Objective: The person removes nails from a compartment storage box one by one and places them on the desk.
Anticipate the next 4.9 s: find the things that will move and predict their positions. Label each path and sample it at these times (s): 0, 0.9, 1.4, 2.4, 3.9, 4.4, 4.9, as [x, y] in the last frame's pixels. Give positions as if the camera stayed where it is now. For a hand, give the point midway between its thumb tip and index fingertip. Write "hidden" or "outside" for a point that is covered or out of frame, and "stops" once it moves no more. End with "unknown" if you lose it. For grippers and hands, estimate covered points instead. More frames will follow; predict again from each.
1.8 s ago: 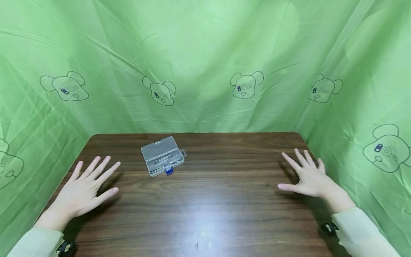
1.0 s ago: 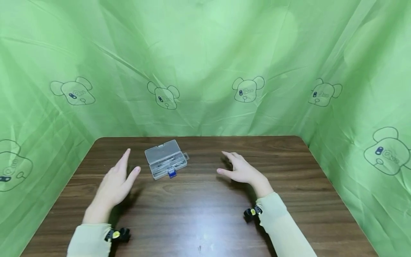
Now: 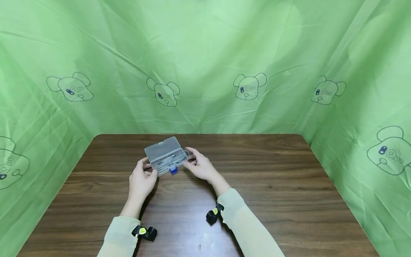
clear plastic storage box with blue latch: [167, 157] [190, 163] [205, 164] [207, 167] [203, 163] stops
left hand: [148, 164] [171, 168] [187, 169] [191, 174] [187, 172] stops
right hand: [183, 156] [203, 163] [220, 167] [223, 171] [208, 162] [207, 167] [202, 170]

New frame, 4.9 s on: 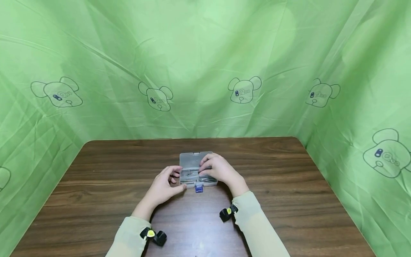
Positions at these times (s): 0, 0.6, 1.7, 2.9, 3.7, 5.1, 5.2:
thin metal nail: hidden hidden hidden [195, 171] [221, 148] [219, 163] [219, 163]
right hand: [198, 175] [196, 176] [197, 176] [198, 171] [221, 152] [218, 163] [218, 163]

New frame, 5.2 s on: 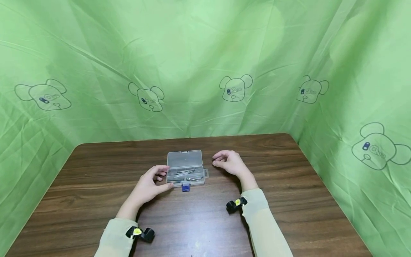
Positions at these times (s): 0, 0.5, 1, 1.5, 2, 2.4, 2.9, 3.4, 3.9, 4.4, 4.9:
right hand: [212, 162] [212, 164] [215, 166] [214, 167] [212, 166] [204, 159] [189, 170] [185, 174] stops

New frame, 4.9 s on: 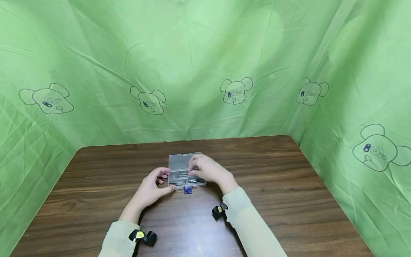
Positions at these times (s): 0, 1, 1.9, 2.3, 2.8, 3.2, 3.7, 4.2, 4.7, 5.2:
thin metal nail: [188, 172] [222, 150] [217, 162] stops
right hand: [188, 175] [221, 155] [217, 164] [217, 165] [217, 165] [217, 163] [215, 159] [196, 161] [183, 171] [180, 174]

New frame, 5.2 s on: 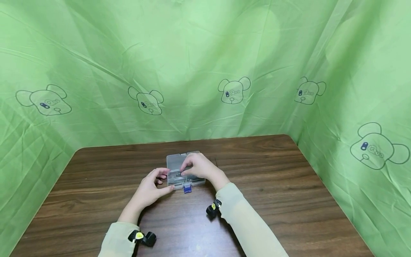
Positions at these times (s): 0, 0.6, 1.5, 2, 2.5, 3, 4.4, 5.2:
thin metal nail: hidden hidden [183, 175] [189, 167] [211, 158] [222, 158] [220, 161] [220, 161]
right hand: [179, 174] [181, 177] [182, 177] [190, 167] [212, 160] [222, 160] [221, 163] [221, 163]

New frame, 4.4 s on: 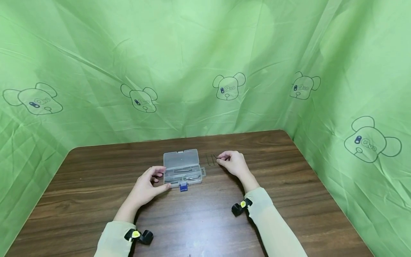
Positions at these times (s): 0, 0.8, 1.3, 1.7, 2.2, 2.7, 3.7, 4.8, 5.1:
right hand: [217, 160] [217, 160] [217, 160] [213, 157] [205, 155] [182, 162] [179, 173] stops

